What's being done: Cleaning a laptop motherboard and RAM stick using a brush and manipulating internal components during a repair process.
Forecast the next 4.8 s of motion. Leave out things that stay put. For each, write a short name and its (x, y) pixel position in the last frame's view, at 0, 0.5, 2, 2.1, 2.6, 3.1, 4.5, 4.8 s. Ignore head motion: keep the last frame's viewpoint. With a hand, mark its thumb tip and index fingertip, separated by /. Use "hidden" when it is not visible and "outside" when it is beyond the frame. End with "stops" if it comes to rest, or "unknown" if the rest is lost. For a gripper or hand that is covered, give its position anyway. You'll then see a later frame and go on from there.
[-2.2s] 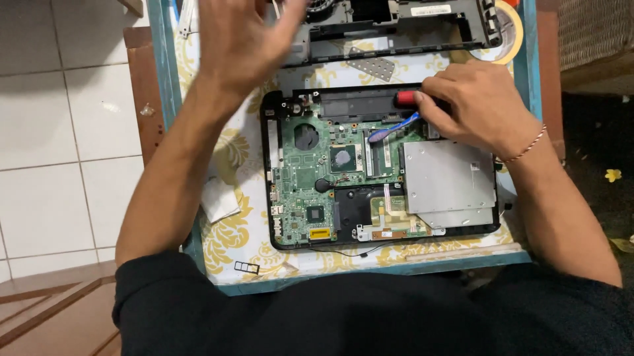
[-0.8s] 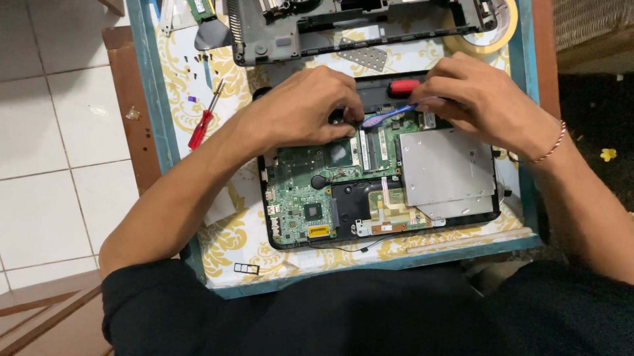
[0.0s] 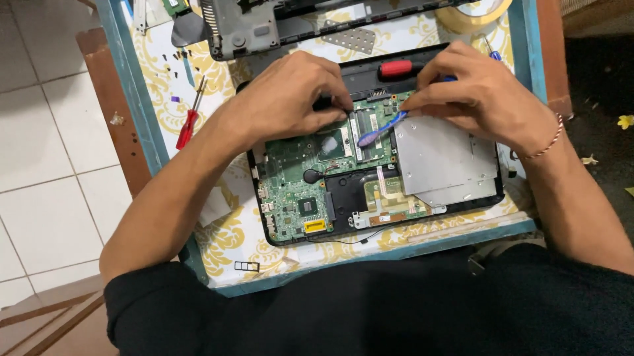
blue toothbrush: (416, 103) (406, 88) (403, 92) (406, 91) (419, 89) (422, 99) (357, 90) (356, 71)
left hand: (343, 116)/(346, 110) (344, 115)/(345, 112) (355, 119)/(348, 107) (354, 117)/(349, 108) (352, 130)/(349, 115) (342, 121)/(348, 110) stops
right hand: (416, 108)/(405, 101) (411, 96)/(401, 84) (391, 78)/(422, 76) (391, 87)/(418, 77) (373, 117)/(372, 103) (380, 130)/(385, 124) (373, 154)/(358, 134) (366, 148)/(360, 117)

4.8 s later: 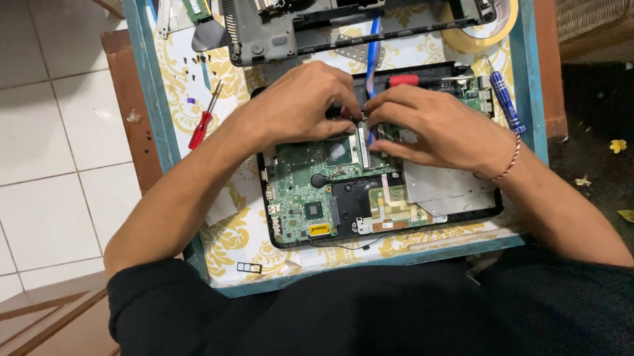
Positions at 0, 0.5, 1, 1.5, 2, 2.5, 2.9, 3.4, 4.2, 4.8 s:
blue toothbrush: (369, 81) (361, 79) (361, 78) (356, 96) (365, 71) (363, 71) (424, 80) (422, 83) (461, 104) (516, 132)
left hand: (354, 129)/(358, 120) (353, 127)/(356, 120) (351, 125)/(355, 121) (352, 123)/(356, 121) (351, 126)/(353, 121) (353, 120)/(356, 119) (371, 117)/(367, 117) (369, 113)/(366, 120) (380, 115)/(365, 117) (383, 154)/(367, 120)
right hand: (375, 154)/(370, 125) (371, 150)/(367, 125) (370, 151)/(367, 126) (379, 171)/(370, 152) (372, 145)/(367, 123) (397, 110)/(376, 104) (435, 88)/(421, 72) (441, 74)/(409, 60) (424, 144)/(430, 113) (466, 206)/(461, 130)

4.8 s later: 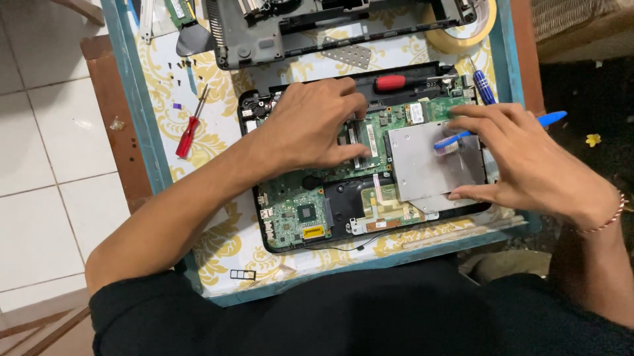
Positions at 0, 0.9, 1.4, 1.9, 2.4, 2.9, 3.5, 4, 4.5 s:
blue toothbrush: (498, 129) (500, 125) (500, 123) (509, 125) (501, 115) (469, 25) (406, 93) (403, 93) (422, 81)
silver optical drive: (437, 163) (443, 161) (444, 160) (443, 159) (455, 152) (372, 58) (321, 38) (345, 65) (351, 59)
large red-handled screwdriver: (393, 82) (393, 82) (393, 82) (393, 82) (393, 82) (393, 82) (393, 82) (393, 82) (418, 62)
left hand: (372, 154)/(354, 121) (359, 174)/(351, 120) (358, 173)/(350, 122) (357, 175)/(345, 124) (386, 150)/(400, 73) (346, 73)/(339, 48) (313, 36)/(300, 21) (347, 62)/(338, 44) (348, 62)/(343, 43)
right hand: (454, 202)/(446, 129) (461, 198)/(451, 129) (462, 199)/(460, 145) (473, 203)/(464, 132) (484, 181)/(485, 118) (461, 52)/(459, 44) (404, 97)/(407, 86) (400, 84)/(405, 71) (421, 75)/(425, 58)

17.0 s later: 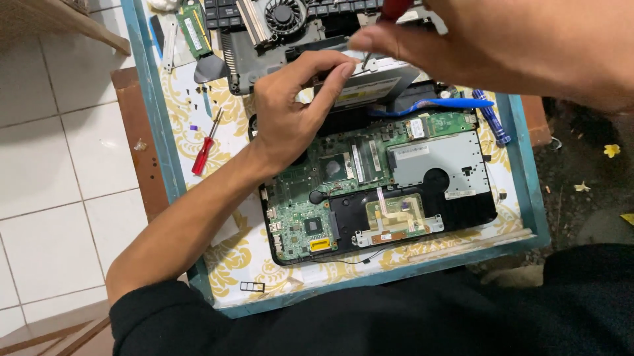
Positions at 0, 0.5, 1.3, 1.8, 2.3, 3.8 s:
silver optical drive: (369, 84) (366, 81) (360, 81) (356, 82) (357, 83) (366, 91)
large red-handled screwdriver: (392, 12) (405, 32) (424, 66) hidden hidden hidden
left hand: (347, 70)/(352, 61) (345, 66)/(348, 59) (342, 67)/(345, 58) (342, 66)/(345, 61) (347, 64)/(356, 60) (360, 72)/(353, 73)

